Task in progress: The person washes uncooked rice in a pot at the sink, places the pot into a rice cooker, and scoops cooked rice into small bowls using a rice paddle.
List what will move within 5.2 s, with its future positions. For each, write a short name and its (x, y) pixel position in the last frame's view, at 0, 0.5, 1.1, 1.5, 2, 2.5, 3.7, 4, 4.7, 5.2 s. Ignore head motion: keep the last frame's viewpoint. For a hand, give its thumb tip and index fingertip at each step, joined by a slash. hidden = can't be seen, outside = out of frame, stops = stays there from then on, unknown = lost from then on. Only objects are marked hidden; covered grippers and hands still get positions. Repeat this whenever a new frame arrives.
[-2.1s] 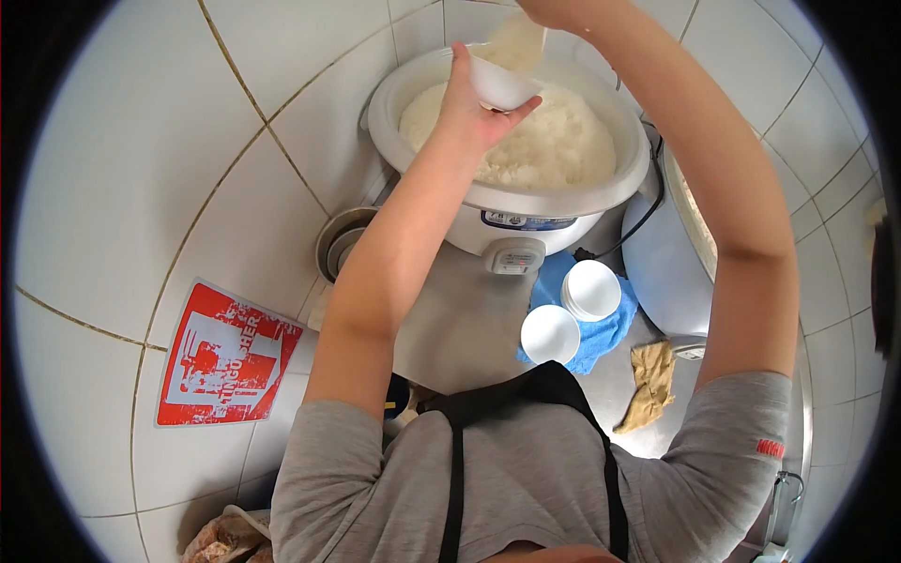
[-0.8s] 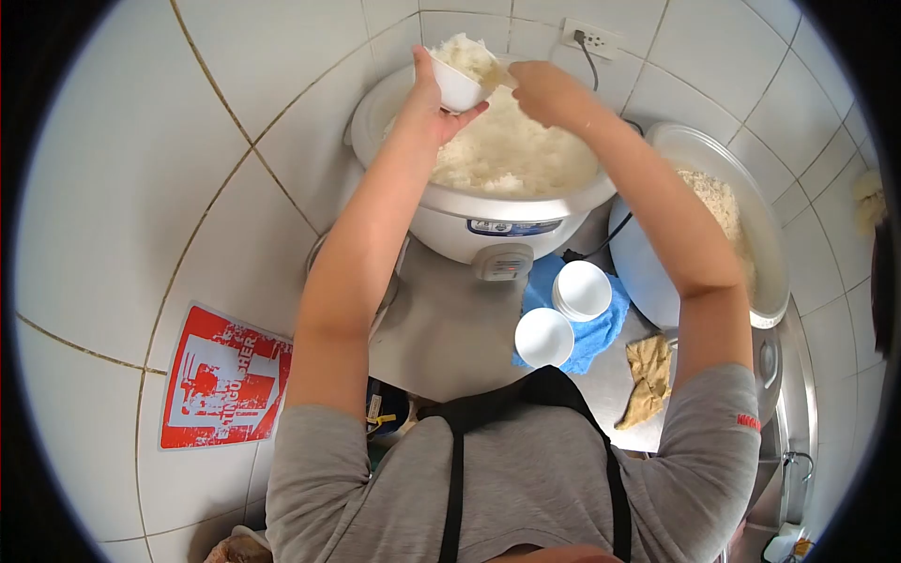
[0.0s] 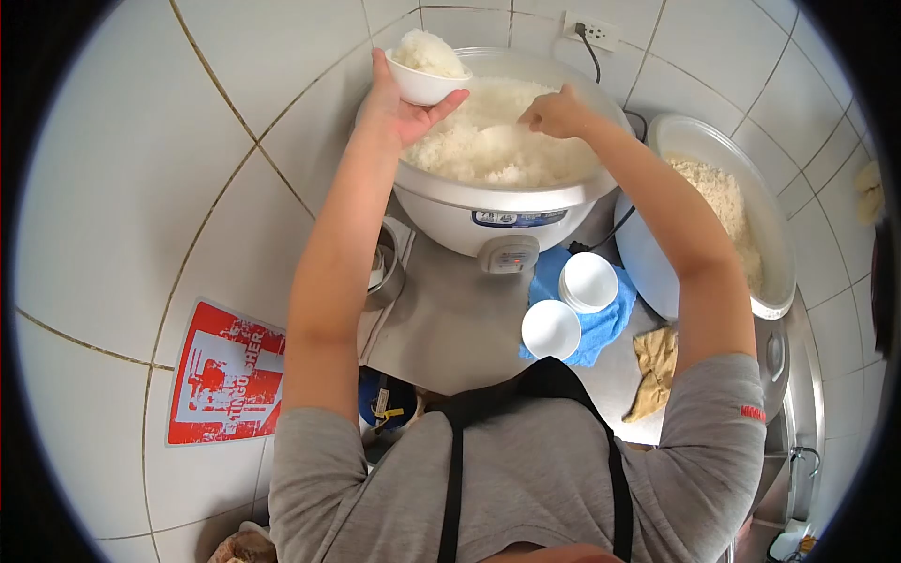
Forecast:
small white bowl: (427, 77) (436, 86) (453, 72) (461, 68) (464, 90) (467, 305) (470, 313) stops
small white bowl: (550, 329) (550, 329) (550, 329) (550, 329) (550, 329) (550, 329) (555, 307) (491, 296) (379, 246) (405, 127)
white rice paddle: (507, 129) (509, 59) (492, 21) (512, 38) (474, 62) (521, 242) (664, 207) (525, 86) (492, 141) (515, 120)
left hand: (379, 53)/(428, 66) (390, 52)/(438, 69) (407, 42)/(457, 60) (404, 43)/(473, 61) (406, 56)/(483, 69) (408, 300)/(467, 279) (574, 330)/(546, 282) (450, 290)/(501, 277) (291, 251)/(372, 207) (345, 110)/(394, 101)
right hand: (538, 127)/(525, 129) (546, 70)/(546, 71) (547, 57)/(525, 32) (545, 68)/(533, 44) (550, 102)/(529, 67) (547, 304)/(541, 268) (637, 271)/(636, 251) (553, 78)/(539, 71) (526, 139)/(509, 137) (548, 124)/(539, 124)

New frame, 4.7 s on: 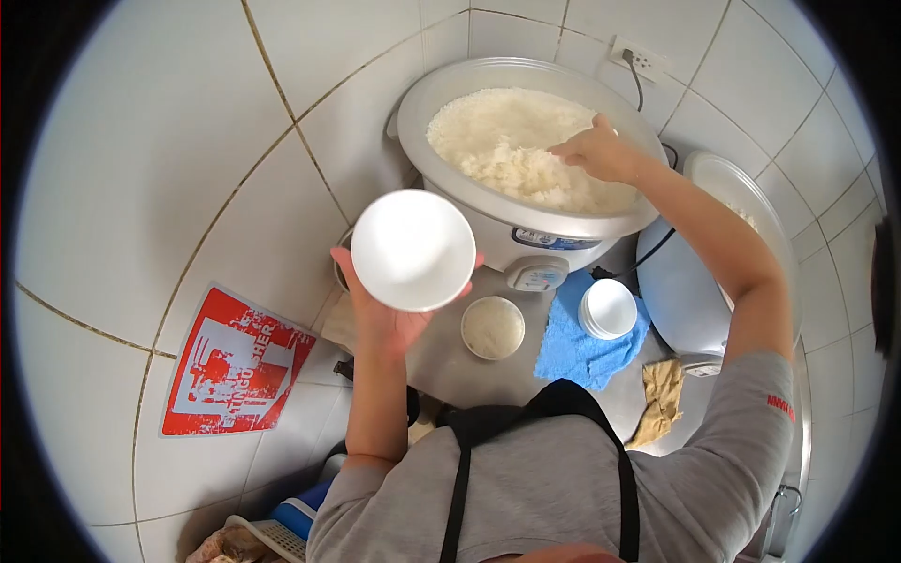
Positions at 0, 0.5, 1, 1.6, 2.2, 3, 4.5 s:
small white bowl: (412, 251) (459, 131) (534, 101) (478, 94) (502, 106) (489, 92) (490, 88)
white rice paddle: (538, 158) (563, 140) (563, 65) (550, 171) (559, 88) hidden hidden
left hand: (330, 248)/(420, 211) (414, 103)/(457, 102) (502, 63)/(527, 84) (433, 57)/(477, 70) (492, 61)/(499, 81) (450, 53)/(484, 72) (456, 55)/(496, 74)
right hand: (572, 161)/(555, 156) (595, 149)/(585, 148) (587, 29)/(588, 23) (574, 173)/(565, 166) (588, 101)/(598, 106) (610, 163)/(607, 162) (599, 128)/(590, 121)

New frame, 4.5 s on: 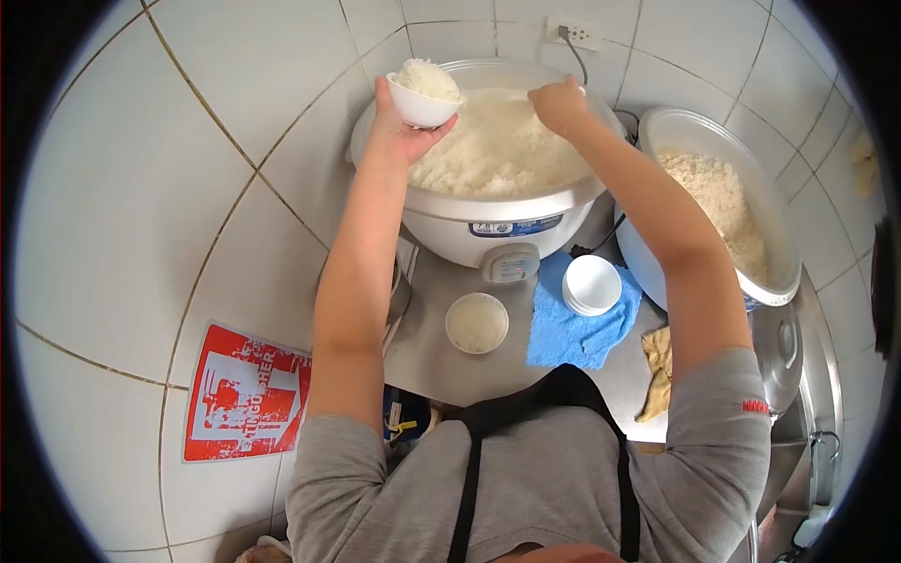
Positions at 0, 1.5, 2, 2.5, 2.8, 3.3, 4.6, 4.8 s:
small white bowl: (476, 322) (476, 322) (476, 322) (476, 322) (476, 322) (476, 322) (484, 324) (542, 368)
small white bowl: (424, 99) (446, 94) (453, 88) (492, 176) (545, 289) (586, 355) (435, 351) (472, 388)
white rice paddle: hidden (463, 62) (525, 73) (499, 148) (567, 250) (601, 332) (612, 303) (612, 303)
left hand: (378, 78)/(424, 85) (408, 72)/(458, 79) (412, 76)/(459, 71) (429, 150)/(499, 139) (476, 264)/(554, 251) (546, 335)/(595, 322) (394, 340)/(436, 322) (439, 366)/(493, 354)
right hand: (540, 109)/(531, 105) (525, 83)/(499, 61) (529, 125)/(528, 99) (609, 201)/(574, 163) (662, 293)/(645, 260) (653, 371)/(646, 345) (481, 363)/(524, 300) (542, 410)/(610, 346)

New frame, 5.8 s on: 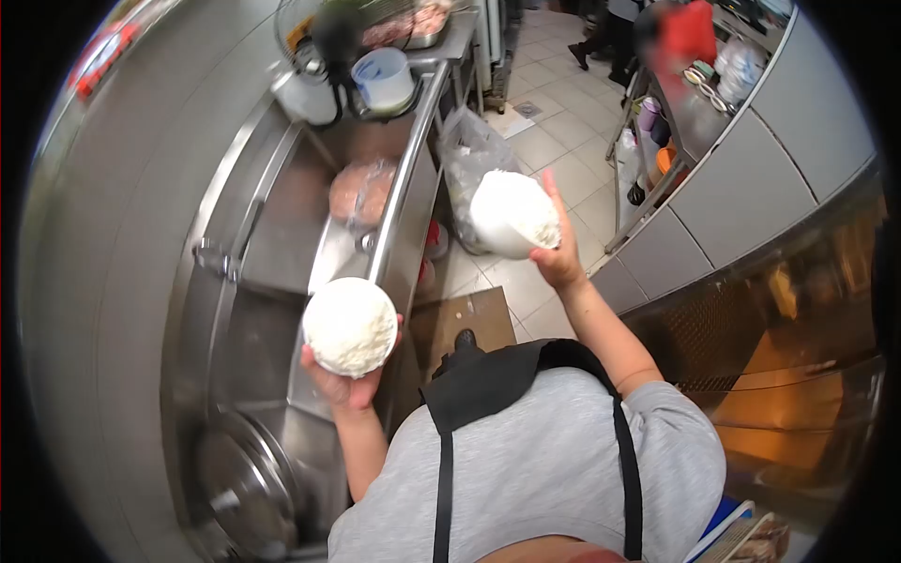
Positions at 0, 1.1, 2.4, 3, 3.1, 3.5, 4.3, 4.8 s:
small white bowl: (514, 214) (690, 104) hidden hidden hidden hidden hidden hidden
small white bowl: (349, 327) (659, 69) hidden hidden hidden hidden hidden hidden
left hand: (301, 343)/(344, 297) (646, 55)/(655, 67) (661, 38)/(682, 33) (750, 474)/(752, 507) (738, 536)/(731, 562) outside unknown
right hand: (530, 254)/(547, 176) (680, 95)/(710, 124) (632, 131)/(643, 134) outside outside outside outside outside

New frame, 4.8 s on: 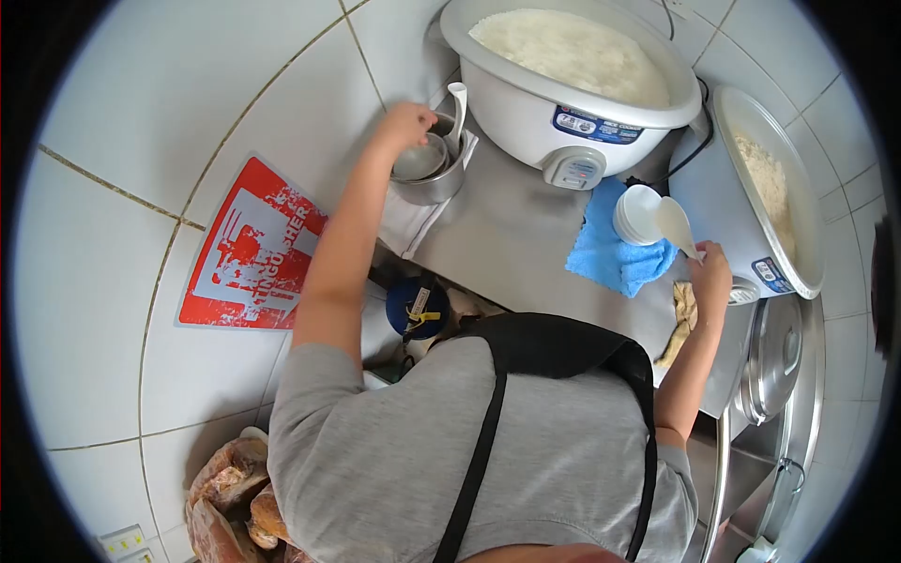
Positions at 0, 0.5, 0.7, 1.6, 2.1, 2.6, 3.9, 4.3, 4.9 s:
white rice paddle: (677, 228) (536, 131) (468, 113) (419, 67) (407, 78) (415, 64) (511, 28) (548, 56) (574, 55)
small metal cup: (418, 156) (421, 157) (416, 152) (409, 103) (404, 102) (390, 109) (410, 125) (410, 116) (394, 63)
left hand: (430, 127)/(432, 117) (425, 138)/(426, 130) (414, 135)/(411, 123) (416, 130)/(396, 83) (408, 119)/(389, 86) (377, 126)/(371, 100) (363, 127)/(411, 106) (353, 108)/(410, 96) (352, 53)/(385, 53)
right hand: (693, 260)/(700, 250) (553, 189)/(559, 172) (465, 165)/(466, 157) (438, 113)/(448, 109) (437, 113)/(447, 108) (435, 95)/(443, 78) (543, 17)/(525, 19) (586, 54)/(567, 53) (605, 58)/(597, 53)

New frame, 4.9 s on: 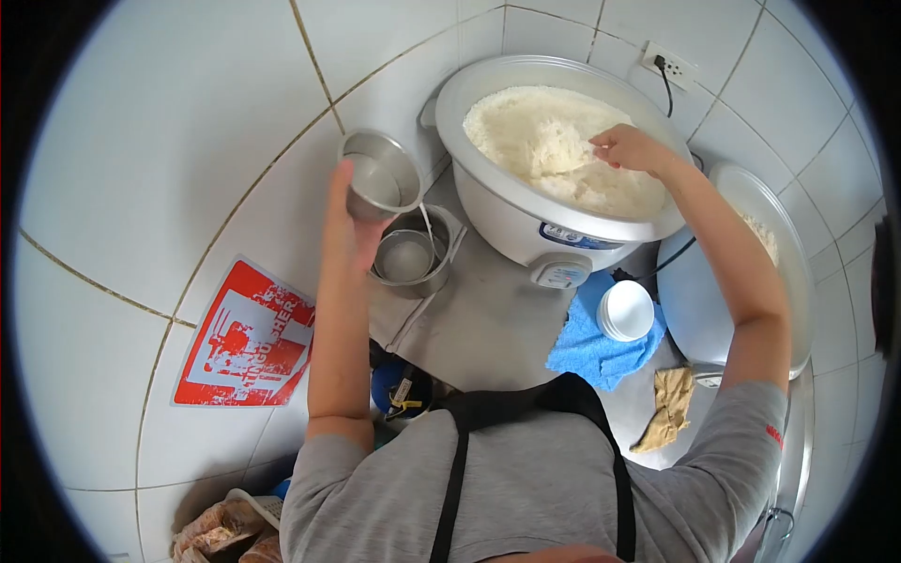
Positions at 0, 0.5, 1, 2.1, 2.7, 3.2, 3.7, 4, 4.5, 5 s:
white rice paddle: (567, 151) (578, 100) (559, 119) (613, 94) (635, 59) (572, 164) (598, 133) (572, 81) (591, 75) (567, 80)
small metal cup: (377, 175) (371, 217) (371, 227) (512, 109) (542, 87) (509, 89) (503, 98) (550, 93) stops
left hand: (333, 167)/(370, 156) (386, 239)/(369, 223) (344, 231)/(369, 210) (510, 62)/(512, 76) (512, 45)/(542, 64) (474, 51)/(514, 68) (491, 47)/(508, 69) (533, 50)/(549, 73) (527, 54)/(565, 77) (528, 52)/(556, 71)
right hand: (599, 154)/(590, 147) (612, 92)/(600, 91) (591, 110)/(577, 109) (643, 109)/(646, 114) (648, 49)/(644, 47) (601, 162)/(587, 156) (616, 139)/(618, 147) (600, 125)/(600, 116) (622, 94)/(624, 118) (600, 95)/(599, 119)

